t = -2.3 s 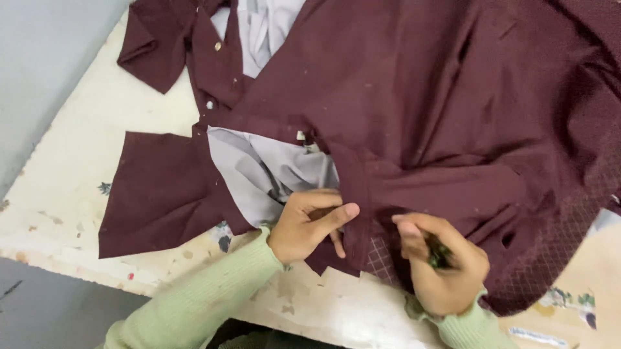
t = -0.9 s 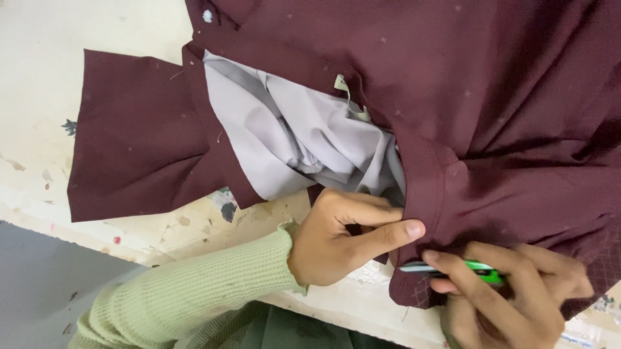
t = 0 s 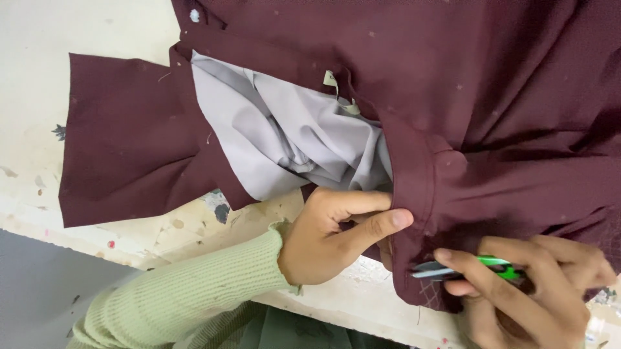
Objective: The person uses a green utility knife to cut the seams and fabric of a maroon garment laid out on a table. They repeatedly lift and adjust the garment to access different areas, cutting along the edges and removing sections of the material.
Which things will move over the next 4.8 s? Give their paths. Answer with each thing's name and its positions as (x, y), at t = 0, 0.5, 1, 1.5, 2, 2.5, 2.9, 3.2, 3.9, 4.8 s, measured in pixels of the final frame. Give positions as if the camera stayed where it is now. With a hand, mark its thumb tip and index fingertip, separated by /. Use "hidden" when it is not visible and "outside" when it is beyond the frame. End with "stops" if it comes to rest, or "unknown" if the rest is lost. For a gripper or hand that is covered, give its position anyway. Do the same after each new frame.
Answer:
green thread snips: (471, 269) (504, 292) (546, 324) (581, 327) (494, 271) (446, 337) (534, 311) (451, 339) (493, 266) (522, 250)
maroon and gray garment: (408, 131) (420, 133) (418, 138) (437, 134) (422, 130) (415, 137) (407, 140) (410, 144) (404, 126) (434, 105)
left hand: (407, 216)/(352, 237) (406, 212)/(414, 219) (403, 212)/(417, 211) (437, 277)/(438, 260) (424, 247)/(428, 233) (420, 263)/(413, 259) (423, 273)/(427, 264) (416, 269)/(416, 266) (408, 222)/(402, 219) (441, 237)/(435, 220)
right hand: (467, 257)/(448, 251) (494, 287)/(481, 284) (496, 336)/(488, 294) (497, 268)/(495, 255) (503, 281)/(483, 245) (428, 258)/(429, 250) (513, 296)/(496, 255) (430, 275)/(425, 261) (422, 280)/(455, 225) (538, 243)/(518, 221)

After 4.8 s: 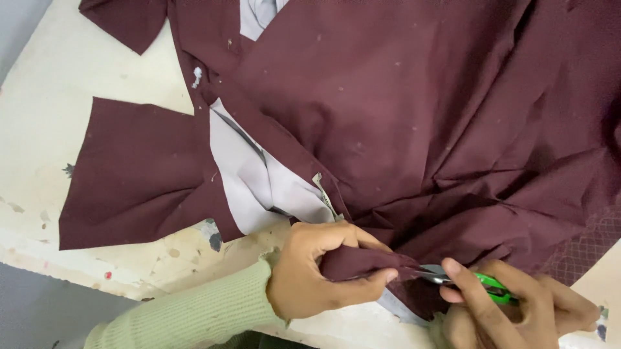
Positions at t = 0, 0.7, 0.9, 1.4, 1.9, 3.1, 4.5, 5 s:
green thread snips: (471, 283) (512, 334) (458, 330) outside outside outside outside outside
maroon and gray garment: (378, 165) (374, 169) (372, 174) (446, 139) (479, 146) (461, 145) (473, 160) (504, 190)
left hand: (391, 275)/(386, 260) (401, 293)/(388, 281) (398, 293)/(380, 277) outside/(463, 330) outside outside/(511, 342) outside/(563, 345) outside
right hand: (481, 276)/(465, 256) (447, 279)/(444, 267) (397, 279)/(399, 274) outside outside/(585, 313) outside outside outside

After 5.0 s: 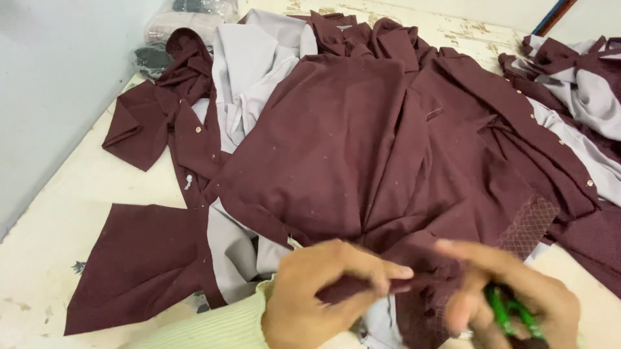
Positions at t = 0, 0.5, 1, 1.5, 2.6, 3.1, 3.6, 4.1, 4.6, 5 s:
green thread snips: (512, 315) (527, 335) (514, 305) hidden (563, 194) (475, 198) (491, 195) (500, 194) (410, 207) (472, 267)
maroon and gray garment: (330, 199) (336, 204) (338, 197) (348, 207) (388, 229) (343, 194) (361, 117) (323, 205) (344, 208) (382, 183)
left hand: (397, 293)/(384, 283) (372, 297)/(357, 320) (395, 308)/(367, 252) (357, 263)/(328, 282) (329, 269)/(352, 204) (284, 250)/(222, 76) outside (222, 151)/(226, 147) (336, 232)/(317, 219) (386, 258)/(379, 229)
right hand: (466, 282)/(448, 257) (447, 307)/(440, 296) (451, 291)/(458, 277) (576, 192)/(568, 198) (528, 177)/(521, 173) (494, 165)/(480, 161) outside (493, 167)/(469, 190) (380, 197)/(370, 186) (422, 246)/(409, 219)

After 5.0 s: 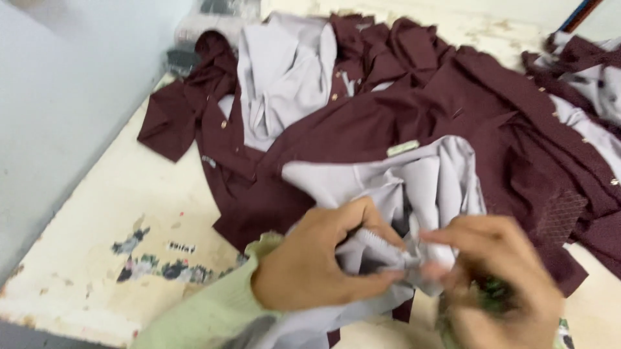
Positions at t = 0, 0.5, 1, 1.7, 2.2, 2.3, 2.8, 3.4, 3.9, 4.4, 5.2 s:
green thread snips: (492, 290) (486, 265) (480, 282) (498, 304) (516, 286) (499, 314) (540, 313) (449, 268) (503, 333) (462, 334) (465, 320)
maroon and gray garment: (398, 199) (402, 198) (396, 200) (395, 201) (396, 202) (398, 202) (396, 204) (398, 208) (396, 209) (392, 208) (386, 209)
left hand: (402, 277)/(394, 246) (399, 290)/(383, 260) (396, 287)/(393, 263) (404, 277)/(371, 245) (407, 282)/(376, 249) (404, 275)/(375, 248) (402, 280)/(366, 244) (404, 283)/(356, 244) (364, 279)/(375, 291) (379, 290)/(377, 302) (398, 320)/(399, 301)
right hand: (439, 264)/(425, 237) (498, 285)/(464, 250) (475, 294)/(474, 262) (455, 318)/(482, 261) (465, 294)/(486, 261) (437, 276)/(451, 262) (500, 301)/(505, 263) (444, 262)/(447, 257) (421, 309)/(441, 297) (409, 289)/(409, 290) (409, 313)/(398, 296)

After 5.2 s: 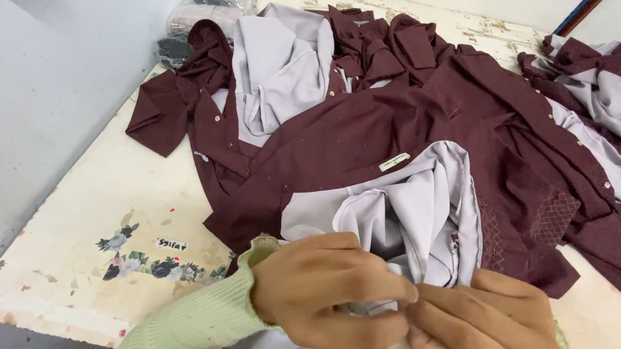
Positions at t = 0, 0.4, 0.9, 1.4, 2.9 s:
green thread snips: (473, 320) (474, 313) (435, 296) (432, 298) hidden
left hand: (405, 319)/(406, 300) (376, 298)/(374, 299) (368, 296)/(351, 304) (368, 296)/(352, 306) (315, 62)/(273, 17)
right hand: (415, 312)/(403, 294) (416, 296)/(417, 289) (424, 300)/(423, 274) (423, 307)/(415, 280) (584, 178)/(583, 178)

